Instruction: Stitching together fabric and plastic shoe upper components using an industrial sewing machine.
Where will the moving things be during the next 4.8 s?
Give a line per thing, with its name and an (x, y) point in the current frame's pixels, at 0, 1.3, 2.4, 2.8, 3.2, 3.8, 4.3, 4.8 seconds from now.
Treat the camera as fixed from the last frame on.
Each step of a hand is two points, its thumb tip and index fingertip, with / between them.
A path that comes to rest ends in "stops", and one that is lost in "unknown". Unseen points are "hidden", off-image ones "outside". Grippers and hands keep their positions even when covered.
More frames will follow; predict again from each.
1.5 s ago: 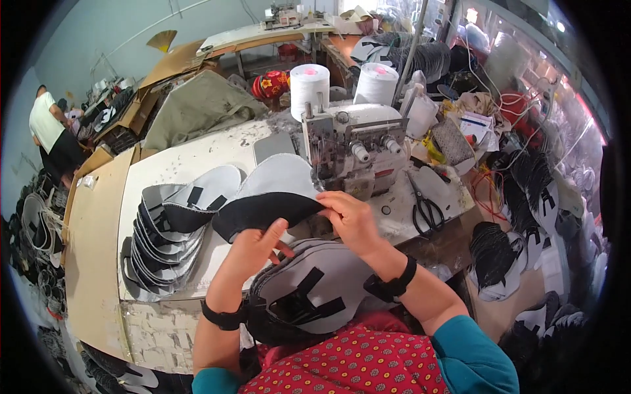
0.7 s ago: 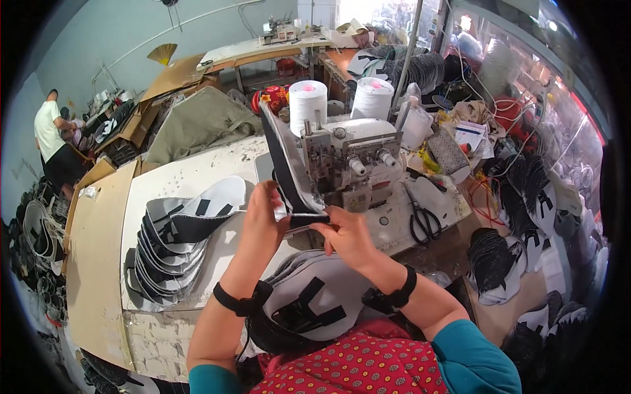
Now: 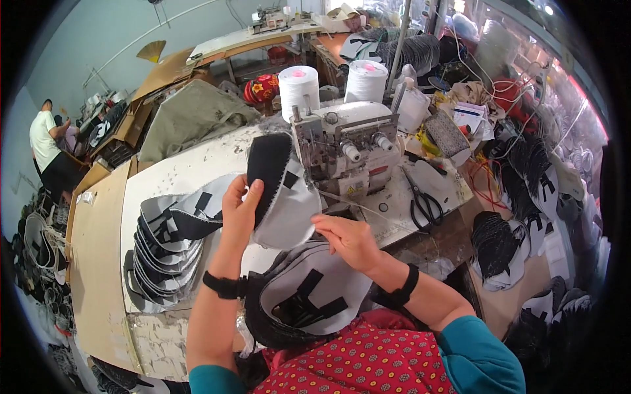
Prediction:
grey and black shoe upper: (279, 192) (198, 206) (202, 212) (202, 212) (202, 212) (202, 212) (202, 212) hidden
grey and black shoe upper: (311, 294) (313, 291) (268, 203) (279, 182) (281, 171) (278, 191) (269, 202) (247, 170)
left hand: (256, 181)/(261, 182) (190, 213)/(178, 215) (265, 224)/(277, 236) (275, 235)/(282, 220) (290, 209)/(272, 176) (251, 180)/(258, 183) (259, 221)/(273, 237) (226, 179)/(234, 188)
right hand: (321, 233)/(318, 224) (340, 280)/(339, 274) (318, 214)/(316, 203) (324, 224)/(321, 218) (317, 219)/(312, 212) (319, 231)/(317, 223) (320, 217)/(321, 203) (292, 268)/(292, 251)

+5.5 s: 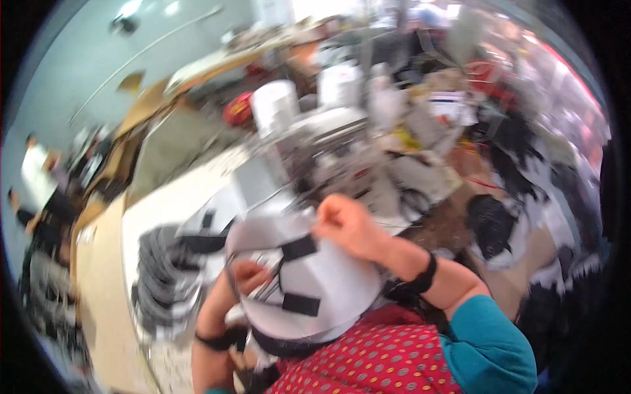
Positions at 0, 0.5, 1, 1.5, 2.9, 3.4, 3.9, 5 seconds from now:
grey and black shoe upper: (296, 276) (263, 205) (256, 221) (266, 189) (250, 216) (256, 194) hidden (201, 232)
grey and black shoe upper: hidden (309, 301) (309, 301) (309, 301) (309, 301) (309, 301) hidden (250, 206)
left hand: (266, 277)/(266, 280) (242, 198)/(245, 196) (259, 237)/(276, 247) (255, 238)/(252, 223) (235, 222)/(241, 236) (258, 226)/(262, 224) (203, 219)/(191, 210) (230, 208)/(232, 218)
right hand: (319, 229)/(320, 223) (303, 234)/(299, 225) (307, 222)/(306, 214) (304, 235)/(305, 230) (307, 228)/(305, 216) (307, 265)/(307, 253) (292, 290)/(285, 264) (306, 237)/(299, 223)

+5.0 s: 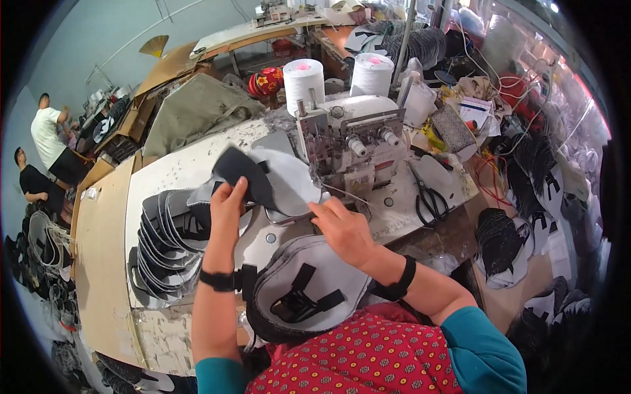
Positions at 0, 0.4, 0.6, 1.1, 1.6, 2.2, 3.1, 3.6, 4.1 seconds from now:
grey and black shoe upper: (268, 182) (273, 192) (286, 179) (299, 175) (287, 188) (274, 196) (203, 219) stops
grey and black shoe upper: (309, 286) (309, 286) (309, 286) (309, 286) (309, 286) (309, 286) (286, 205) (271, 181) (278, 189)
left hand: (245, 181)/(245, 192) (294, 222)/(296, 212) (284, 223)/(296, 206) (298, 209)/(286, 176) (253, 180)/(265, 182) (279, 223)/(289, 243) (221, 194)/(233, 206) (246, 175)/(248, 183) (292, 227)/(300, 208)
right hand: (320, 222)/(316, 206) (322, 209)/(321, 197) (326, 218)/(324, 211) (323, 217)/(322, 207) (330, 230)/(327, 224) (331, 209)/(334, 196) (332, 210)/(327, 196) (316, 224)/(314, 208) (323, 212)/(325, 203)

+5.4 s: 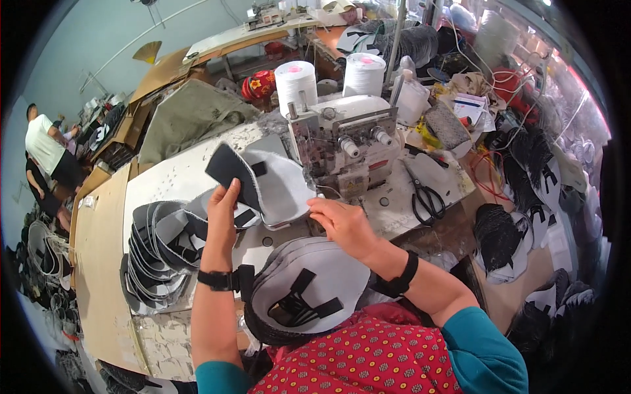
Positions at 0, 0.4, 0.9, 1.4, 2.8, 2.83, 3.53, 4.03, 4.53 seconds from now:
grey and black shoe upper: (262, 183) (261, 199) (206, 203) (204, 213) (204, 213) (204, 213) (204, 213) (204, 213) hidden
grey and black shoe upper: (308, 289) (308, 289) (306, 287) (283, 196) (285, 167) (289, 185) (264, 181) (264, 205) (228, 200)
left hand: (236, 181)/(238, 195) (291, 227)/(289, 217) (200, 213)/(196, 220) (247, 183)/(259, 180) (284, 207)/(274, 177) (291, 208)/(280, 179) (238, 177)/(246, 177) (299, 231)/(299, 235) (234, 211)/(230, 215)
right hand: (316, 219)/(315, 207) (326, 218)/(330, 207) (336, 272)/(340, 259) (319, 200)/(315, 196) (315, 214)/(316, 207) (316, 216)/(316, 208) (311, 220)/(309, 211) (330, 208)/(327, 200) (309, 272)/(297, 248)

